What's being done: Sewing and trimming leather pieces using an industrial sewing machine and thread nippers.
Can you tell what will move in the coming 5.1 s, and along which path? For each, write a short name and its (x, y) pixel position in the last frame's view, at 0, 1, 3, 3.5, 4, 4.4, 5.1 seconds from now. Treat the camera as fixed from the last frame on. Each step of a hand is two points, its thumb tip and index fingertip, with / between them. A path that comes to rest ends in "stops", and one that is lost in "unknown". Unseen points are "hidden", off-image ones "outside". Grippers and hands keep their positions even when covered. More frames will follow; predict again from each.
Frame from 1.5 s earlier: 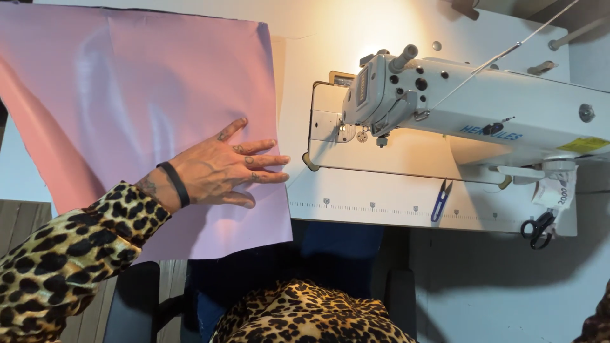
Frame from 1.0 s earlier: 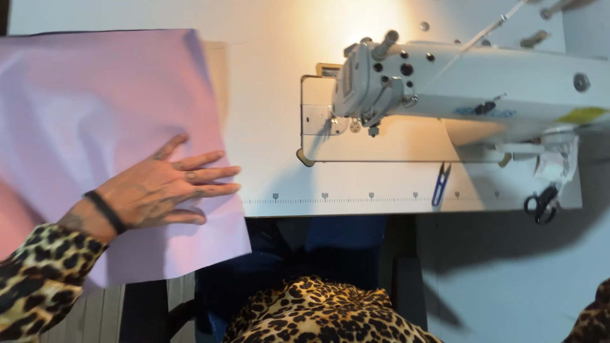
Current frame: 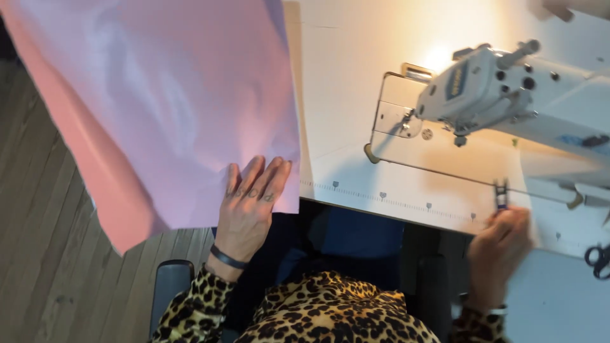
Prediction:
pink and blue leather bag piece: (172, 105) (169, 111) hidden hidden (300, 34) (285, 51) (285, 51)
blue thread nippers: (501, 198) (301, 156) (312, 182) (349, 158) (327, 132) (306, 213) (250, 227)
left hand: (265, 194)/(282, 161) (281, 192)/(289, 165) unknown
right hand: (499, 207)/(493, 212) (313, 173)/(318, 189) (336, 186)/(324, 165) (357, 147)/(346, 114) (333, 129)/(308, 132) (353, 173)/(343, 199) (310, 210)/(310, 223)

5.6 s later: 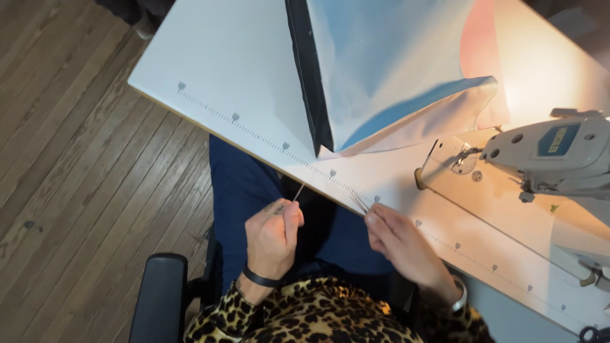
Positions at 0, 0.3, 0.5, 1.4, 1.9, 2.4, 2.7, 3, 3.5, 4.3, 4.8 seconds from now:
pink and blue leather bag piece: (396, 62) (396, 62) (396, 62) (396, 62) (396, 62) (377, 43) (316, 25) (307, 38) (341, 54) stops
blue thread nippers: (365, 207) (337, 177) (330, 169) (316, 159) (369, 219) (388, 259) (413, 250) (405, 227) (423, 214) (414, 183) (323, 176)
left hand: (297, 199)/(297, 220) (296, 205)/(293, 223) (299, 207)/(295, 222) (299, 210)/(294, 227) (43, 209)/(26, 205) outside outside (312, 157)/(311, 153) (287, 149)/(249, 96) (225, 129)/(216, 126) (210, 185)/(209, 176)
right hand: (369, 211)/(376, 234) (349, 176)/(361, 206) (337, 170)/(359, 201) (320, 161)/(344, 181) (373, 226)/(389, 238) (387, 263)/(403, 281) (411, 254)/(413, 272) (407, 232)/(408, 250) (427, 212)/(422, 237) (416, 191)/(399, 199) (321, 176)/(339, 197)

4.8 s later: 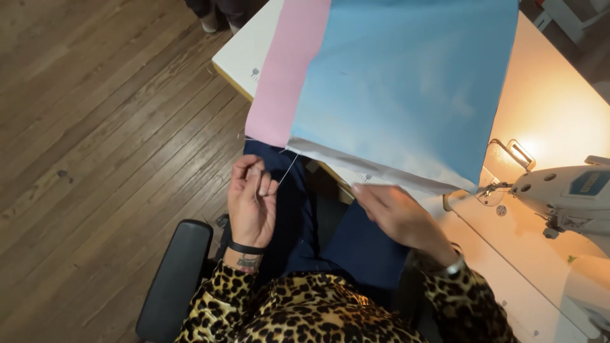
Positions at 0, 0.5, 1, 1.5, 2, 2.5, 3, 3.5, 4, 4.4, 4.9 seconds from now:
blue thread nippers: (360, 189) (309, 161) (313, 162) (308, 156) (317, 159) (396, 216) (307, 179) (296, 157) (295, 156) (290, 160) (262, 151)
left hand: (254, 171)/(256, 162) (258, 176)/(254, 167) (260, 172)/(257, 166) (266, 173)/(263, 168) (8, 117)/(2, 111) (70, 100)/(58, 104) (257, 162)/(254, 159) (280, 157)/(282, 157) (283, 156)/(284, 159) (238, 147)/(237, 148) (252, 148)/(251, 146)
right hand: (359, 188)/(370, 211) (311, 169)/(338, 171) (315, 172)/(339, 171) (311, 163)/(334, 166) (311, 167)/(335, 163) (388, 220)/(408, 220) (310, 187)/(333, 179) (303, 165)/(325, 163) (301, 165)/(321, 161) (297, 173)/(319, 166) (269, 159)/(288, 158)

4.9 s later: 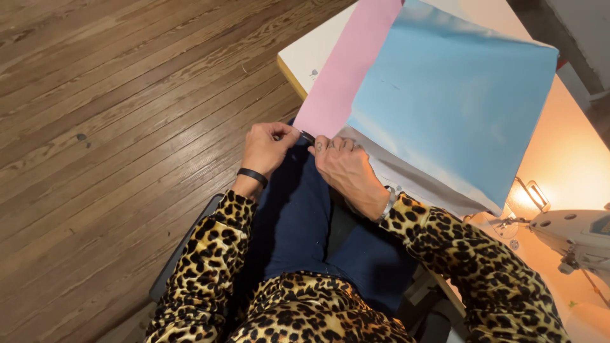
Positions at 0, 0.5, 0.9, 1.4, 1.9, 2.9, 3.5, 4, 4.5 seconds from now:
pink and blue leather bag piece: (434, 107) (434, 107) (434, 107) (451, 101) (489, 102) stops
blue thread nippers: (309, 138) (304, 142) (361, 258) (478, 283) (481, 305) (456, 281) (446, 282) (479, 253) (468, 249)
left hand: (297, 133)/(293, 132) (292, 138)/(290, 136) (165, 94)/(148, 91) (387, 121)/(413, 117) (448, 201)/(485, 199) (490, 197)/(504, 174) (433, 243)/(437, 239) (438, 219)/(455, 204) (375, 183)/(366, 182)
right hand: (313, 147)/(331, 150) (311, 148)/(329, 148) (360, 267)/(394, 266) (463, 286)/(482, 256) (469, 312)/(482, 305) (444, 289)/(467, 281) (434, 291)/(450, 278) (470, 259)/(495, 263) (461, 257)/(485, 264)

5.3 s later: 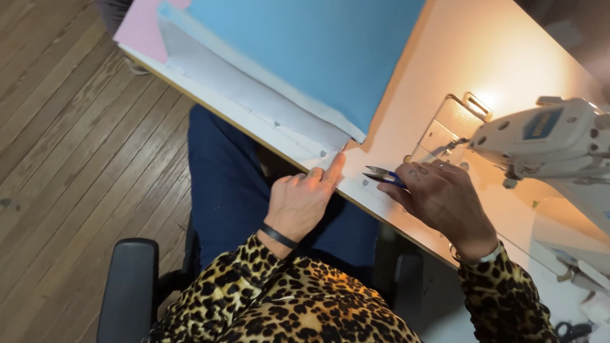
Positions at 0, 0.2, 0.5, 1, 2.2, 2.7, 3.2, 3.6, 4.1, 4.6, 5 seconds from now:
pink and blue leather bag piece: (281, 52) (281, 52) (281, 52) (281, 52) (281, 52) (277, 57) (285, 43) (281, 41) (263, 32) (263, 37) (260, 38)
blue thread nippers: (386, 177) (377, 179) (350, 163) (345, 160) (383, 164) (370, 196) (336, 113) (343, 90) (276, 69) (259, 67) (257, 63)
left hand: (334, 180)/(338, 153) (301, 196)/(322, 162) (297, 198)/(314, 165) (312, 198)/(325, 160) (202, 127)/(198, 129) (206, 139)/(219, 149) (204, 57)/(207, 28) (230, 73)/(234, 73) (222, 67)/(221, 63) (226, 65)/(217, 60) (219, 63)/(213, 58)
right hand: (382, 185)/(410, 184) (374, 187)/(397, 181) (352, 171)/(379, 162) (348, 166)/(371, 159) (386, 173)/(407, 168) (368, 203)/(385, 185) (339, 121)/(361, 110) (337, 103)/(351, 80) (274, 76)/(301, 73) (256, 75)/(283, 66) (258, 71)/(282, 64)

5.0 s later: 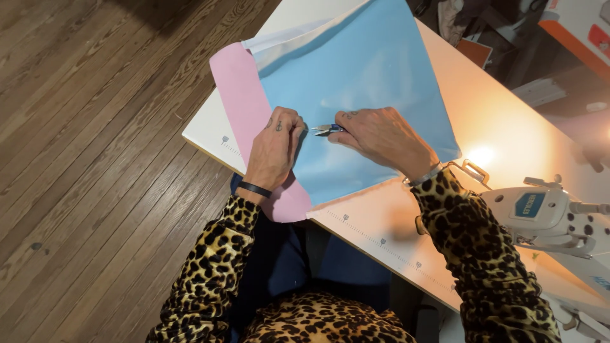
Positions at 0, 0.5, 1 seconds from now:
right hand: (332, 137)/(350, 132) (326, 140)/(343, 123) (324, 140)/(343, 120)

